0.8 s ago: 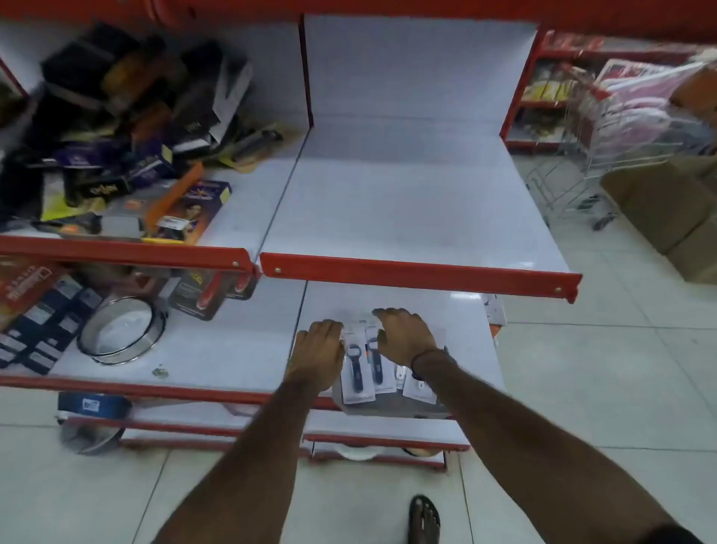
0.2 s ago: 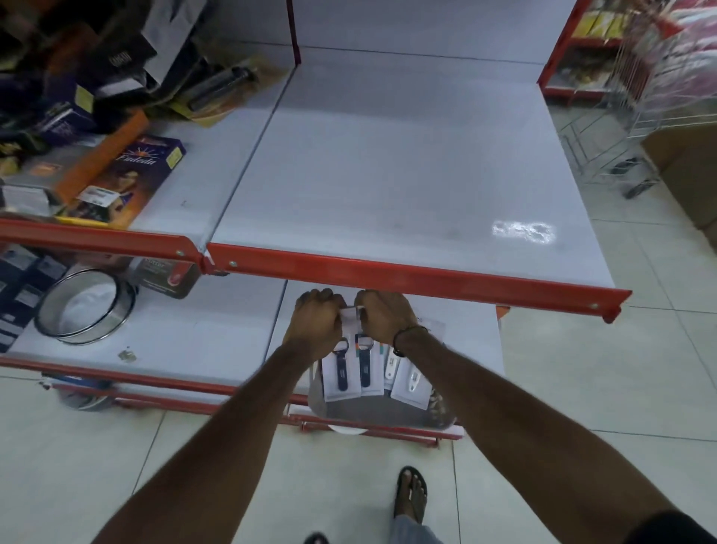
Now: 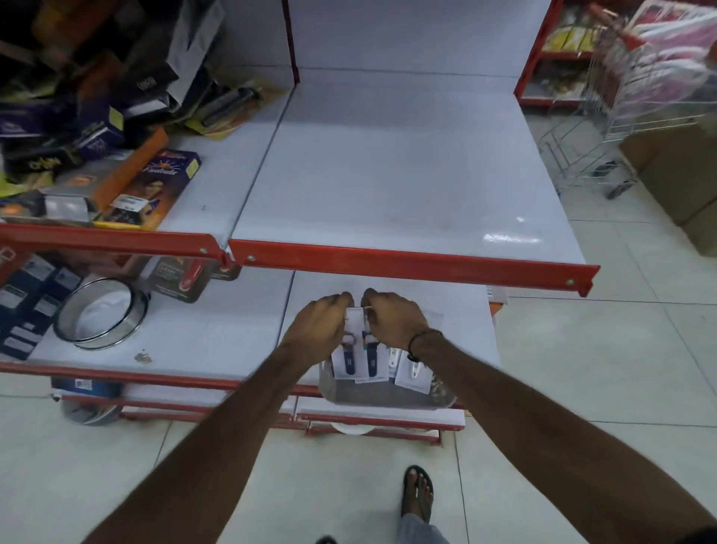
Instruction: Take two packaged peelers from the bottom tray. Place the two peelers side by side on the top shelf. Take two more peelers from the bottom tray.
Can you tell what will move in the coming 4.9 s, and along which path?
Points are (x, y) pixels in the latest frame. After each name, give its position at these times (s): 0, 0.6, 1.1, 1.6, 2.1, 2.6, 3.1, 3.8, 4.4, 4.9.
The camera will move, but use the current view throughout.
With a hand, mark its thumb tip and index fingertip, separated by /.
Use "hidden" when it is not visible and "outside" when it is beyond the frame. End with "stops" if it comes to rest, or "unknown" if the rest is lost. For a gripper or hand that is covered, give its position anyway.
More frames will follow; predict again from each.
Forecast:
packaged dark-handled peeler: (348, 353) (308, 287) (309, 174) (321, 214) stops
packaged dark-handled peeler: (372, 351) (390, 313) (401, 173) (381, 218) stops
packaged white-handled peeler: (393, 360) (393, 360) (393, 360) (393, 360) (393, 360) (393, 360) (394, 346) (421, 232) (442, 207) (440, 238)
packaged white-handled peeler: (416, 368) (416, 368) (416, 368) (416, 368) (416, 368) (416, 368) (419, 353) (504, 231) (505, 203) hidden
left hand: (340, 318)/(348, 308) (310, 241)/(324, 199) (296, 115)/(325, 116) (316, 174)/(323, 159) (378, 312)/(383, 308) (387, 339)/(393, 306) (395, 316)/(398, 307) (408, 143)/(432, 133) (434, 157)/(444, 146) (318, 238)/(329, 191)
right hand: (372, 310)/(368, 304) (399, 243)/(385, 230) (410, 104)/(395, 100) (375, 166)/(366, 143) (404, 312)/(404, 315) (431, 328)/(436, 300) (429, 320)/(422, 315) (531, 159)/(516, 138) (509, 158)/(497, 151) (400, 239)/(391, 185)

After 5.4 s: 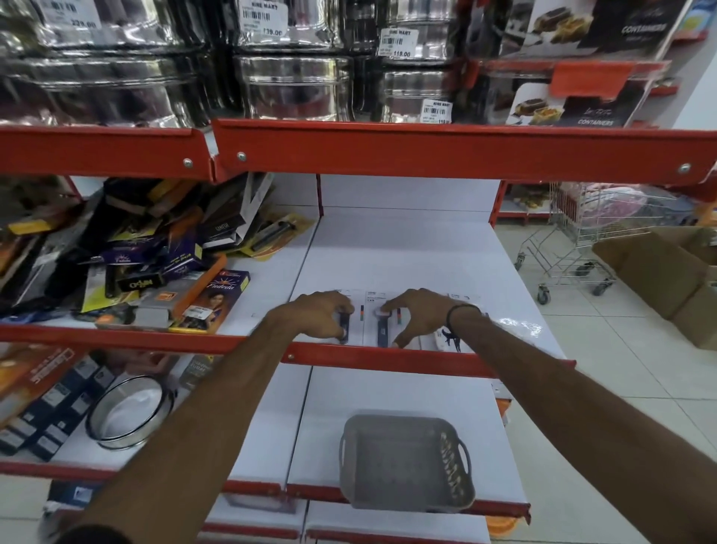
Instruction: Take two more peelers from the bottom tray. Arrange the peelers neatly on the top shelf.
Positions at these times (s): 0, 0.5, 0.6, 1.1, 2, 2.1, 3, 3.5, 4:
packaged dark-handled peeler: (344, 322) (347, 319) (349, 318) (355, 317) (399, 316) stops
packaged white-handled peeler: (443, 339) (443, 339) (443, 339) (443, 339) (431, 324) (425, 323) (420, 321) stops
packaged white-handled peeler: hidden hidden hidden (488, 330) (488, 330) (488, 330) (484, 325) (479, 323) (471, 322)
left hand: (344, 337)/(352, 308) (350, 341)/(353, 304) (350, 342)/(354, 304) (351, 334)/(356, 305) (389, 340)/(387, 310) (389, 338)/(387, 311) (402, 321)/(398, 291) (427, 342)/(420, 312) (427, 343)/(418, 313)
right hand: (393, 345)/(384, 308) (392, 345)/(383, 307) (392, 344)/(384, 307) (390, 349)/(382, 312) (439, 342)/(430, 306) (433, 341)/(424, 305) (454, 336)/(444, 291) (473, 344)/(461, 303) (465, 346)/(451, 305)

